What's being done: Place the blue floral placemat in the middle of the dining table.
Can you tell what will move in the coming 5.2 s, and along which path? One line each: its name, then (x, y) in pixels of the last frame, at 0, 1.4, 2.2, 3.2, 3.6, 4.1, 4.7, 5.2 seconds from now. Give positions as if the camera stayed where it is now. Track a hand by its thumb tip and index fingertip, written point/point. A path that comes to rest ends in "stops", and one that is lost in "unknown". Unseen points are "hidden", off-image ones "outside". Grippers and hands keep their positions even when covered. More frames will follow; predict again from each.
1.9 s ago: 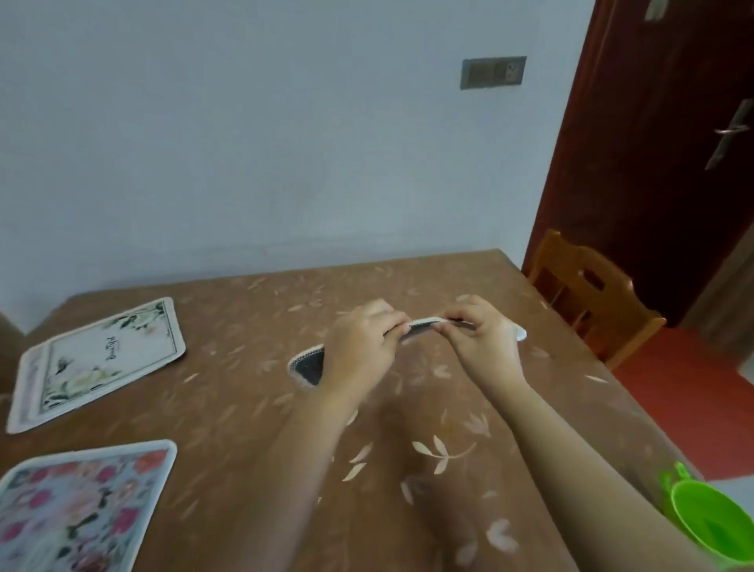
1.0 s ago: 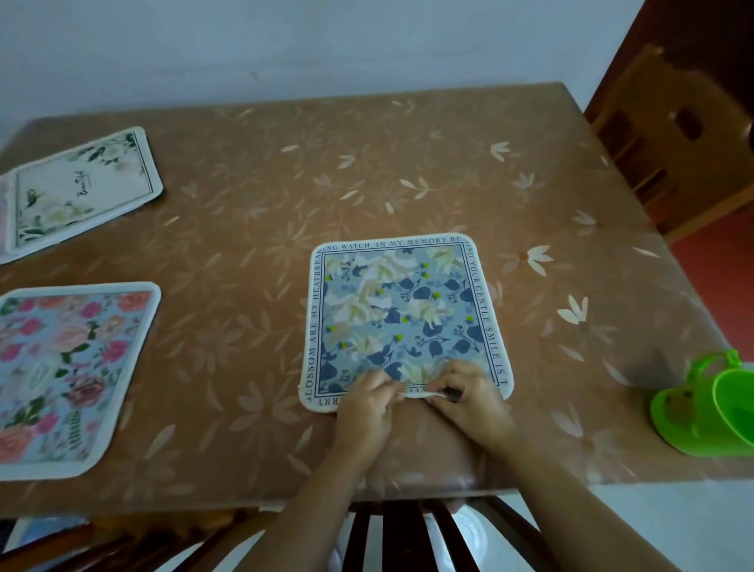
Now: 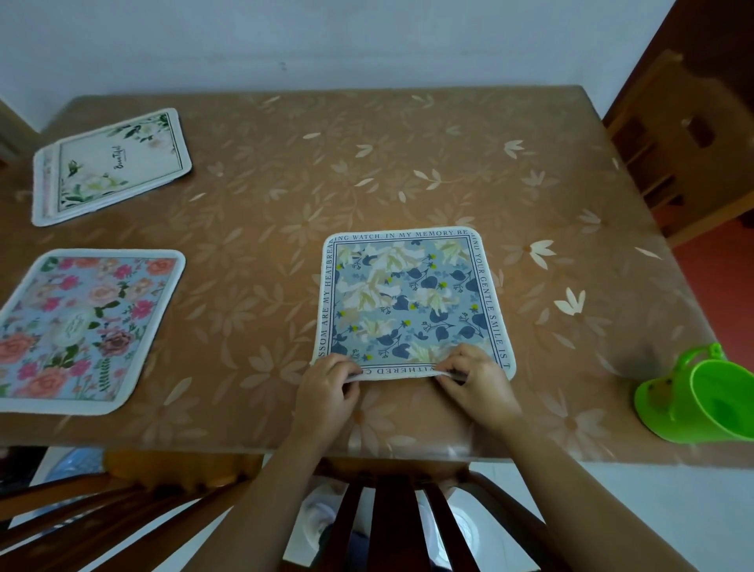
blue floral placemat: (408, 301) (449, 319) (416, 312) (380, 320) (390, 321) (413, 310) (432, 311) (451, 311)
left hand: (352, 386)/(358, 374) (453, 399)/(452, 394) (402, 383)/(401, 383) (373, 400)/(377, 395) (393, 387)/(392, 384) (395, 393)/(395, 387) (429, 387)/(431, 377) (463, 373)/(463, 371)
right hand: (438, 374)/(436, 370) (480, 410)/(479, 406) (469, 401)/(473, 402) (477, 372)/(473, 371) (419, 387)/(419, 386) (475, 369)/(468, 366) (488, 387)/(483, 382) (493, 377)/(488, 371)

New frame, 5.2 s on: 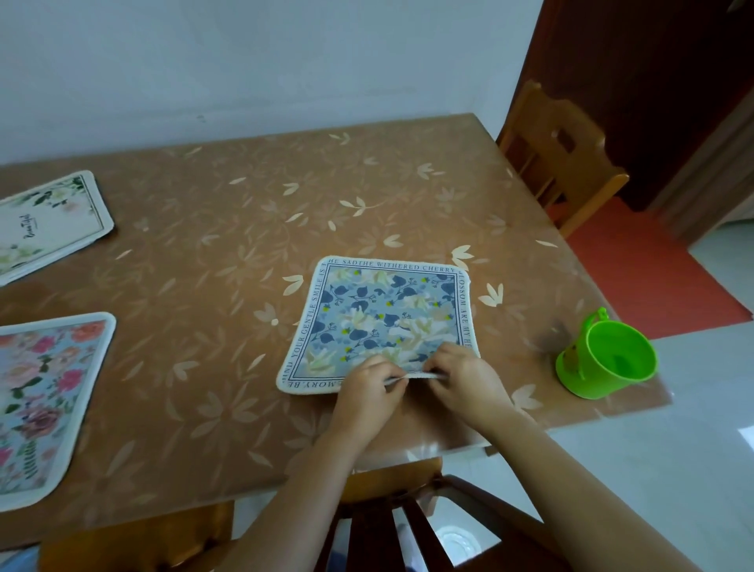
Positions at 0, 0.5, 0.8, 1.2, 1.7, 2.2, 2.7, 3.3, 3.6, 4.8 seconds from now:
blue floral placemat: (384, 321) (375, 285) (354, 281) (316, 201) (338, 318) (339, 326) (344, 342) (346, 347) (346, 348) (345, 354)
left hand: (403, 375)/(404, 374) (340, 280)/(341, 278) (313, 190)/(314, 190) (279, 149)/(284, 152) (331, 395)/(333, 394) (328, 414)/(318, 406) (339, 425)/(326, 424) (338, 435)/(328, 433) (329, 440)/(319, 434) (331, 443)/(317, 444)
right hand: (430, 373)/(425, 370) (427, 264)/(429, 260) (411, 184)/(414, 181) (382, 157)/(388, 154) (397, 381)/(394, 378) (394, 400)/(399, 389) (399, 419)/(410, 412) (407, 422)/(412, 417) (409, 425)/(414, 414) (406, 430)/(415, 421)

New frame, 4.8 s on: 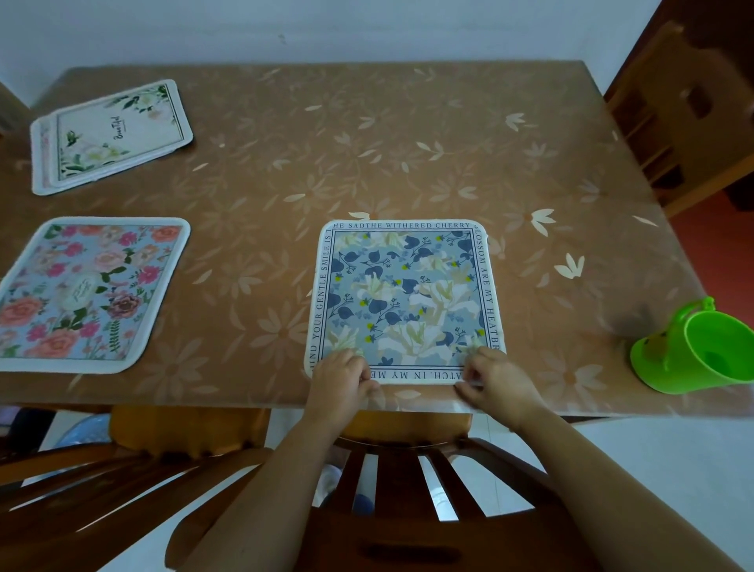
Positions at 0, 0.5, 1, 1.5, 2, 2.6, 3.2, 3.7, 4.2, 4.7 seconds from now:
left hand: (380, 379)/(366, 376) (374, 373)/(362, 372) (377, 378)/(363, 375) (378, 381)/(363, 380) (377, 384)/(360, 382) (377, 383)/(361, 380) (389, 365)/(380, 330) (393, 280)/(384, 251) (385, 242)/(366, 217) (382, 300)/(367, 266)
right hand: (457, 382)/(467, 375) (457, 381)/(464, 368) (457, 380)/(466, 371) (458, 378)/(463, 368) (464, 383)/(469, 375) (463, 383)/(466, 373) (422, 364)/(432, 340) (401, 292)/(410, 254) (411, 245)/(430, 217) (424, 298)/(446, 265)

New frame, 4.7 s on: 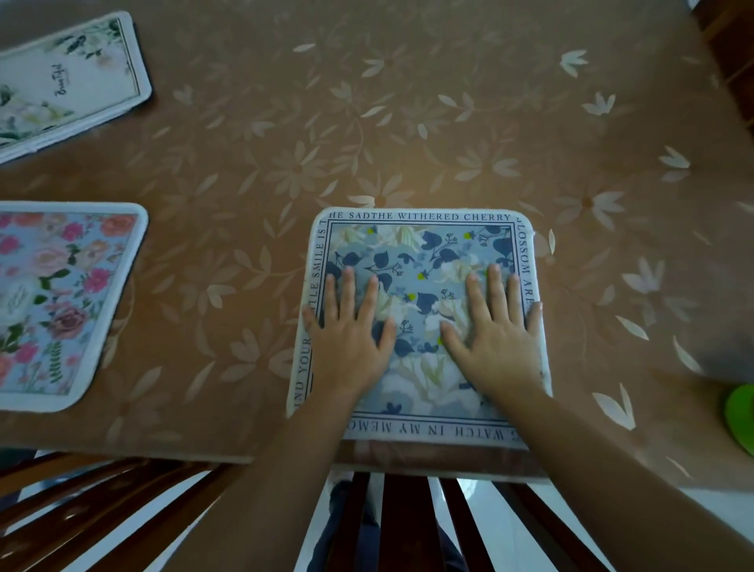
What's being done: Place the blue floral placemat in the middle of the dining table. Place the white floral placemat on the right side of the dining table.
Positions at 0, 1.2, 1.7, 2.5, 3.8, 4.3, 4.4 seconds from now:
left hand: (389, 317)/(370, 272) outside/(32, 566) outside outside outside outside outside
right hand: (444, 318)/(475, 273) outside/(189, 509) outside outside outside outside outside

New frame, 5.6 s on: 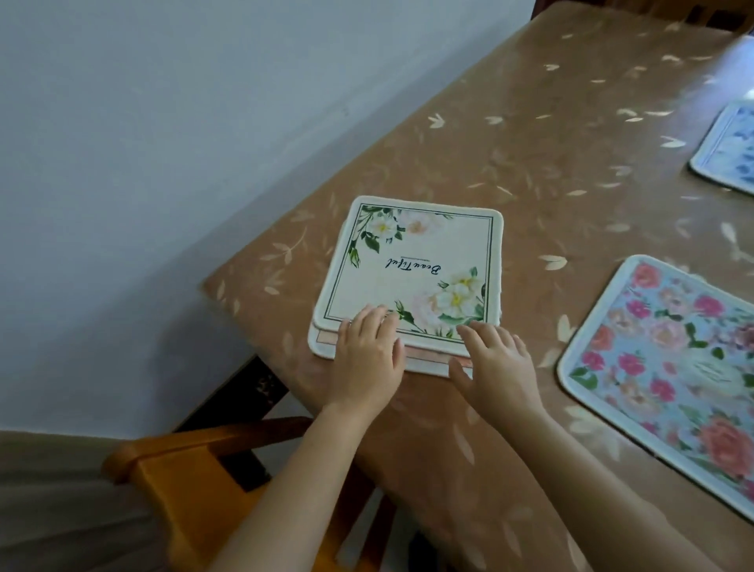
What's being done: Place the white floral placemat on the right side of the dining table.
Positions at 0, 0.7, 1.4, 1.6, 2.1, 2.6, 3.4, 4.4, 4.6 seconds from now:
white floral placemat: (412, 269) (412, 269) (412, 267) (416, 272) (438, 347) outside hidden hidden hidden
left hand: (396, 339)/(393, 313) (411, 351)/(402, 324) (404, 337)/(408, 325) (417, 331)/(418, 323) (432, 396)/(434, 384) outside unknown
right hand: (454, 363)/(463, 334) (431, 356)/(440, 333) (434, 342)/(439, 327) (444, 338)/(443, 327) (494, 403)/(494, 399) outside unknown

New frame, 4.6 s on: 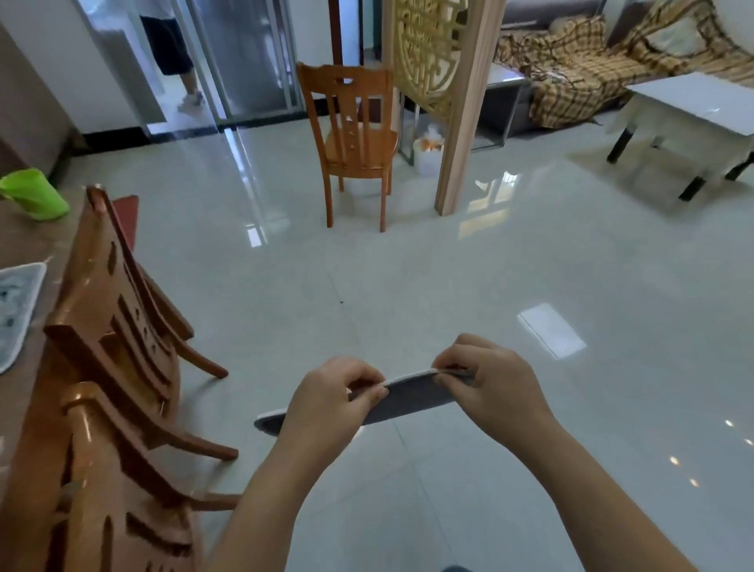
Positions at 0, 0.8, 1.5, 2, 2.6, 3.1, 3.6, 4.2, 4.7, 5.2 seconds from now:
white floral placemat: (395, 399) (284, 210) (182, 137) (159, 99) (84, 95) outside outside outside outside outside
left hand: (382, 388)/(386, 387) (264, 193)/(265, 190) (168, 126)/(169, 124) (145, 85)/(146, 81) (60, 80)/(63, 80) outside outside outside outside outside
right hand: (441, 377)/(436, 376) (300, 176)/(298, 177) (196, 112)/(194, 112) (168, 76)/(166, 75) (79, 65)/(77, 67) outside outside outside outside outside

